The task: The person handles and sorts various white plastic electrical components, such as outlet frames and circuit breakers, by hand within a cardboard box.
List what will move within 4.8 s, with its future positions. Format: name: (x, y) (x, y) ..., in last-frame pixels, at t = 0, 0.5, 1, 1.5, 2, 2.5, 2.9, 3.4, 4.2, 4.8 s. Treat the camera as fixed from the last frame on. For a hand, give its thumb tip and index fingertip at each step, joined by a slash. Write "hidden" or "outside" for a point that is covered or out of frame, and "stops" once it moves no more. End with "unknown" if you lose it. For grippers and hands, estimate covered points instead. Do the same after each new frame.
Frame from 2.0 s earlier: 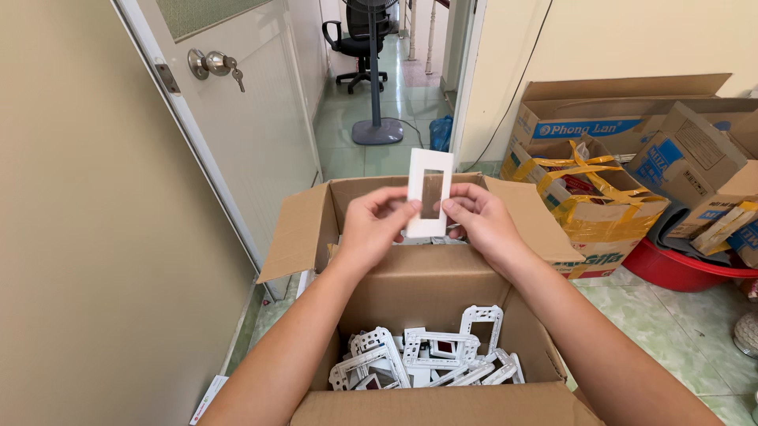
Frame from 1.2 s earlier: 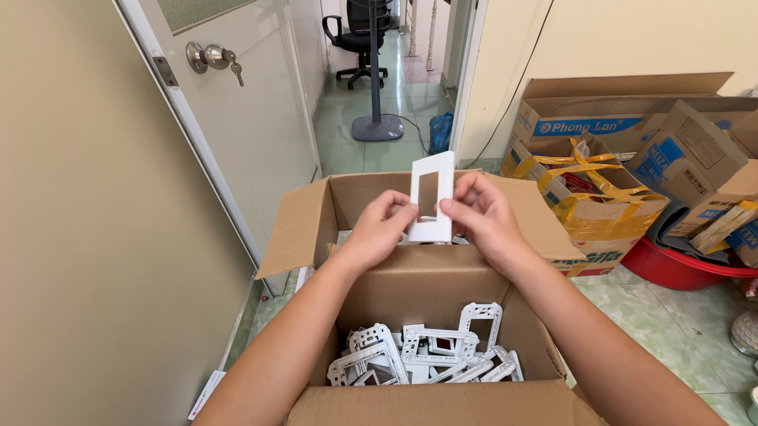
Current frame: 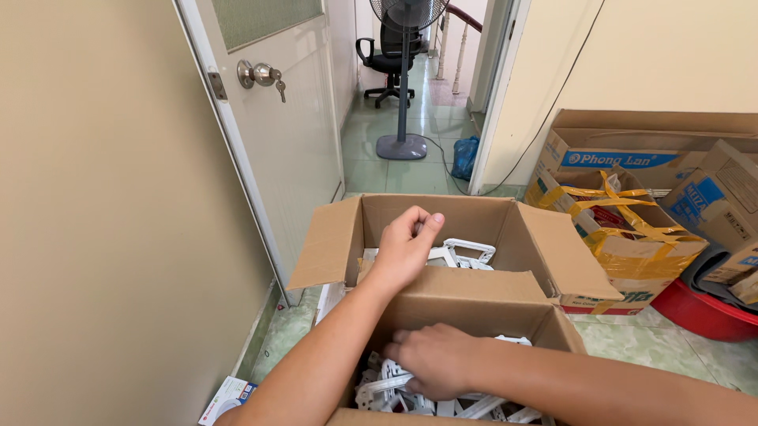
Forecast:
white perforated outlet mounting frame: (388, 383) (448, 235) (439, 223) (458, 216) (466, 222) (467, 212) (462, 214) (462, 220) (472, 221) (461, 214)
left hand: (439, 216)/(430, 236) (416, 202)/(422, 233) (438, 213)/(424, 192) (448, 222)/(447, 208) (444, 224)/(452, 214) (448, 226)/(454, 212) (447, 225)/(447, 211) (436, 206)/(447, 214) (476, 254)/(473, 224) (447, 226)/(444, 212)
right hand: (409, 388)/(395, 360) (469, 235)/(462, 220) (434, 277)/(432, 255) (471, 229)/(473, 214) (470, 227)/(475, 212) (476, 223)/(481, 206) (487, 230)/(476, 207) (480, 230)/(476, 211) (474, 235)/(475, 218) (475, 229)/(476, 209)

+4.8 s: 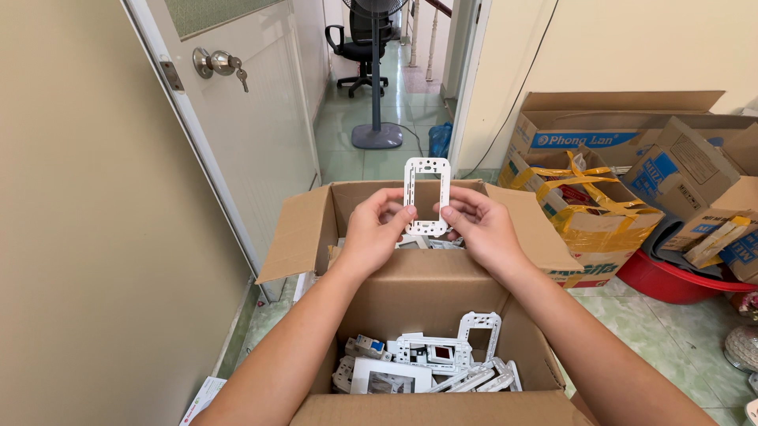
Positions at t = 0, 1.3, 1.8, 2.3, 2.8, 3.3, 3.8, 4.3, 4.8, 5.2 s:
white perforated outlet mounting frame: (426, 196) (435, 198) (427, 201) (428, 210) (428, 200) (429, 199) (425, 204) (443, 210) (429, 203) (430, 218)
left hand: (413, 209)/(410, 195) (412, 206)/(416, 199) (412, 207)/(397, 184) (406, 213)/(415, 201) (407, 207)/(412, 193) (409, 206)/(414, 198) (410, 210)/(401, 193) (446, 246)/(443, 202) (416, 213)/(412, 194) (425, 228)/(427, 211)
right hand: (441, 210)/(442, 190) (447, 205)/(442, 195) (440, 215)/(446, 191) (442, 213)/(442, 203) (446, 207)/(443, 195) (447, 205)/(443, 196) (439, 214)/(443, 195) (439, 224)/(440, 207) (438, 214)/(441, 198) (425, 238)/(432, 223)

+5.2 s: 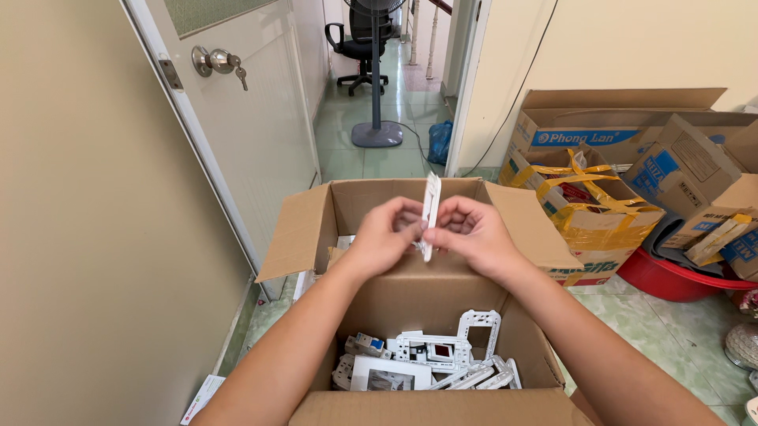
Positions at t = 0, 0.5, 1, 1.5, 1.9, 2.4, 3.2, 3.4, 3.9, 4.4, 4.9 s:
white perforated outlet mounting frame: (430, 215) (431, 199) (433, 206) (430, 194) (435, 208) (433, 195) (430, 200) (428, 199) (443, 207) (428, 199) (426, 217)
left hand: (425, 226)/(426, 209) (421, 211)/(416, 206) (407, 204)/(417, 190) (419, 207)/(417, 190) (413, 211)/(417, 197) (418, 209)/(411, 180) (415, 204)/(419, 194) (410, 209)/(406, 195) (449, 236)/(449, 207) (418, 209)/(410, 189) (421, 222)/(425, 203)
right hand: (424, 236)/(432, 220) (445, 204)/(443, 200) (460, 198)/(444, 193) (442, 209)/(454, 185) (442, 212)/(446, 198) (448, 204)/(461, 186) (446, 204)/(444, 191) (441, 210)/(443, 193) (441, 219)/(438, 198) (440, 211)/(444, 194) (421, 245)/(433, 214)

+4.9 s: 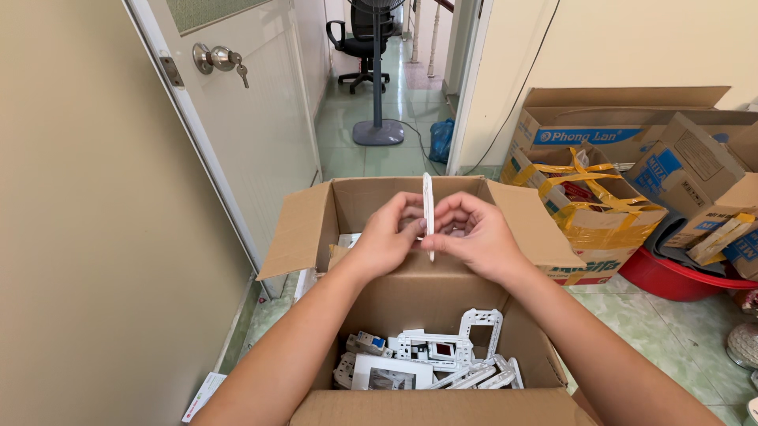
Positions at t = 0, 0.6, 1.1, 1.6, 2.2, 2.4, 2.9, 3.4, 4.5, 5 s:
white perforated outlet mounting frame: (429, 215) (426, 232) (426, 232) (426, 232) hidden hidden hidden hidden hidden hidden
white circuit breaker with blue toggle: (367, 343) (367, 343) (367, 343) (396, 290) (438, 214) (424, 211) (423, 208) (437, 201) (433, 206) (425, 217)
left hand: (423, 220)/(427, 202) (391, 193)/(367, 185) (395, 200)/(374, 192) (396, 204)/(381, 195) (435, 216)/(428, 209) (438, 225)/(419, 199) (436, 233)/(410, 190) (441, 226)/(423, 186) (428, 225)/(420, 194) (434, 215)/(426, 205)
right hand: (423, 243)/(435, 213) (440, 215)/(434, 207) (387, 335)/(367, 330) (382, 341)/(375, 341) (445, 235)/(428, 190) (433, 233)/(416, 187) (425, 216)/(423, 197) (424, 227)/(436, 185) (420, 237)/(433, 189) (419, 258)/(426, 187)

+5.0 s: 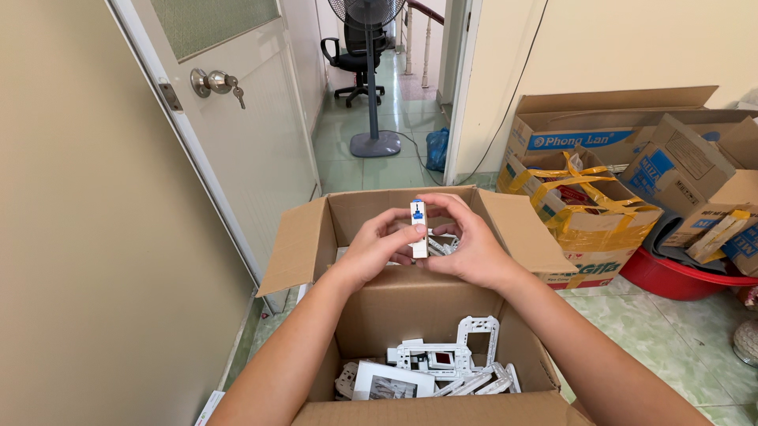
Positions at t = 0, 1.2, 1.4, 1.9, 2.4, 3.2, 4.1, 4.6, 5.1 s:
left hand: (426, 227)/(419, 217) (429, 232)/(425, 218) (429, 233)/(420, 208) (424, 223)/(417, 200) (425, 229)/(416, 204) (413, 222)/(413, 206) (430, 234)/(413, 214) (431, 232)/(414, 209) (420, 231)/(417, 227)
right hand: (414, 269)/(418, 199) (413, 268)/(421, 203) (415, 253)/(417, 201) (413, 271)/(417, 208) (414, 272)/(421, 193) (416, 259)/(431, 192) (416, 267)/(424, 199) stops

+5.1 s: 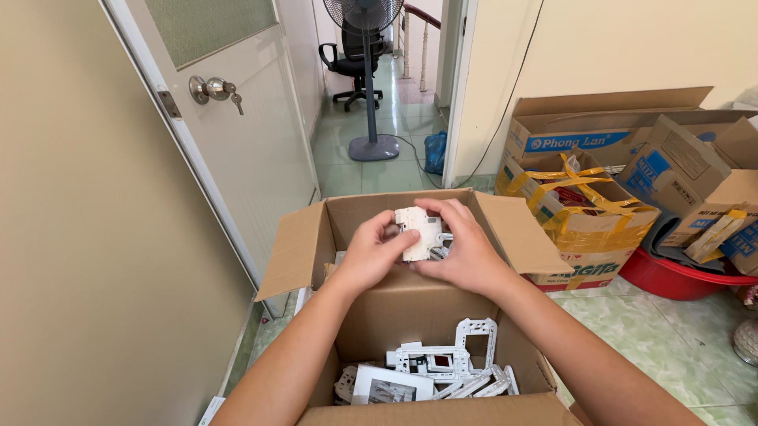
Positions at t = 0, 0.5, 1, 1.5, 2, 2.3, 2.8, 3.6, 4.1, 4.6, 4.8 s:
white circuit breaker with blue toggle: (417, 233) (417, 231) (432, 232) (425, 231) (431, 227) (431, 224) (427, 231) (431, 244) hidden hidden hidden
left hand: (416, 234)/(414, 230) (412, 223)/(416, 216) (418, 235)/(411, 220) (438, 245)/(427, 218) (446, 258)/(433, 214) (438, 242)/(433, 232) (439, 239)/(428, 221) (425, 248)/(422, 235) (401, 237)/(401, 221) (410, 245)/(409, 240) (409, 247)/(410, 245)
right hand: (418, 267)/(418, 203) (414, 267)/(418, 199) (429, 266)/(424, 203) (432, 266)/(418, 205) (429, 266)/(420, 198) (432, 262)/(424, 197) (432, 265)/(417, 204) (421, 261)/(435, 227) (417, 269)/(412, 262) (404, 384)/(369, 367) (434, 366)/(415, 366)

